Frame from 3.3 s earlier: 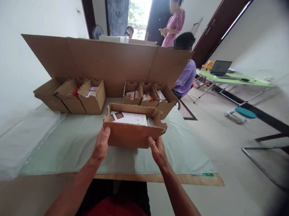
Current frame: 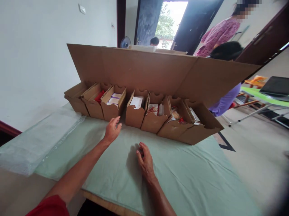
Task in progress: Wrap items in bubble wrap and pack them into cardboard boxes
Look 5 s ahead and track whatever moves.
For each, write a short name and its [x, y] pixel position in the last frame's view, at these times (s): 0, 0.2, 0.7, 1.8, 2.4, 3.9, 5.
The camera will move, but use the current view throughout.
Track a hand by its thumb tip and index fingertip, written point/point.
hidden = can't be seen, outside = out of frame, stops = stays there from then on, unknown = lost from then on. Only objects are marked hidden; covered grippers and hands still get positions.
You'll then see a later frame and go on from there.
cardboard box with purple-white cartons: [114, 103] [113, 103] [113, 114] hidden [140, 150] [154, 136] [158, 136]
left hand: [120, 122]/[120, 116] [112, 111]/[112, 104] [114, 125]/[115, 126] unknown
right hand: [137, 150]/[137, 143] [137, 150]/[138, 142] [138, 148]/[139, 141] [120, 171]/[138, 159] [146, 171]/[155, 164] [152, 159]/[159, 162] [154, 160]/[160, 158]

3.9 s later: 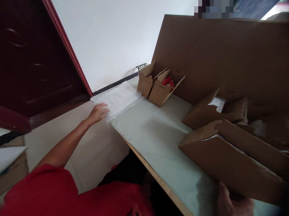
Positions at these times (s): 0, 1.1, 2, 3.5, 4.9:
cardboard box with purple-white cartons: [237, 161] [241, 163] [243, 163] [236, 158] [236, 158]
bubble wrap sheet: [118, 99] [120, 99] [119, 99] outside [192, 183]
left hand: [105, 113]/[109, 111] [110, 109]/[111, 109] [113, 113]/[115, 110] [276, 206]/[256, 206] [161, 164]/[162, 164]
right hand: [218, 180]/[230, 191] [220, 183]/[227, 185] [222, 185]/[234, 193] [223, 214]/[245, 174] outside

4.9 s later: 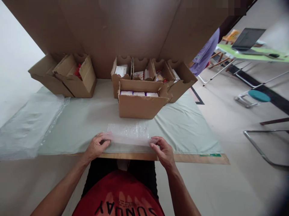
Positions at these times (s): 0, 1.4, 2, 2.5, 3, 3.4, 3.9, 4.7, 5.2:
bubble wrap sheet: [129, 136] [129, 132] [128, 132] [131, 133] [127, 133] [128, 133] [129, 133] [154, 75] [144, 92]
left hand: [109, 141]/[112, 140] [133, 139]/[136, 132] [124, 140]/[123, 129] [121, 141]/[120, 126] [109, 138]/[110, 130] [107, 134]/[104, 136] [110, 134]/[109, 127] [122, 82]/[127, 83] [124, 92]/[127, 97]
right hand: [151, 143]/[151, 140] [147, 132]/[149, 126] [132, 138]/[134, 128] [142, 139]/[141, 130] [144, 140]/[143, 133] [147, 134]/[150, 137] [144, 137]/[145, 138] [178, 85]/[172, 82] [165, 96]/[160, 101]

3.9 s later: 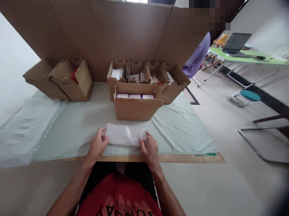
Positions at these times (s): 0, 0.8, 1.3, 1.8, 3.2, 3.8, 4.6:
bubble wrap sheet: [126, 135] [147, 78] [139, 94] [138, 96] [140, 95] [137, 96] [133, 97]
left hand: [107, 137]/[106, 130] [117, 85]/[121, 86] [120, 95]/[123, 99] [120, 98]/[124, 102] [128, 91]/[131, 91] [122, 115]/[116, 104] [124, 112]/[118, 101]
right hand: [141, 139]/[142, 140] [170, 87]/[165, 84] [159, 98]/[155, 102] [155, 99]/[152, 101] [163, 90]/[159, 94] [156, 114]/[158, 105] [150, 97]/[148, 101]

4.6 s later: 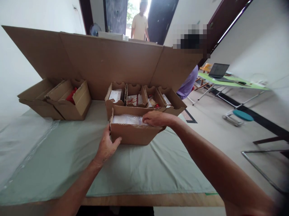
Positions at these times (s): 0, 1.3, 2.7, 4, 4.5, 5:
cardboard box with purple-white cartons: [135, 127] [127, 137] [131, 146] [82, 129] [87, 116] [98, 102]
bubble wrap sheet: [130, 120] [127, 132] [131, 141] [84, 123] [90, 110] [99, 93]
left hand: [120, 136]/[113, 124] [114, 152]/[109, 141] [107, 163]/[105, 151] [83, 158]/[60, 151] [97, 137]/[72, 131] [102, 119]/[85, 111]
right hand: [147, 122]/[145, 125] [139, 152]/[142, 143] [136, 163]/[140, 153] [99, 129]/[104, 118] [100, 137]/[102, 127] [104, 139]/[102, 133]

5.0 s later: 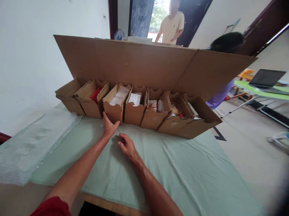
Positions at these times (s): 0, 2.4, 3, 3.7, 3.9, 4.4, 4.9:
cardboard box with red packets: [93, 98] [114, 129] [137, 134] [142, 137] stops
bubble wrap sheet: hidden [30, 140] [30, 140] [30, 140] [30, 140] [34, 136] [20, 143]
left hand: [118, 122]/[104, 112] [113, 152]/[115, 142] [110, 139]/[112, 132] [47, 164]/[52, 157] [13, 173]/[23, 164] [6, 153]/[11, 151] [50, 144]/[57, 141]
right hand: [119, 143]/[117, 136] [134, 140]/[133, 132] [158, 150]/[151, 142] [164, 166]/[159, 159] [157, 164]/[155, 160] [153, 166]/[152, 161] [149, 172]/[150, 165]

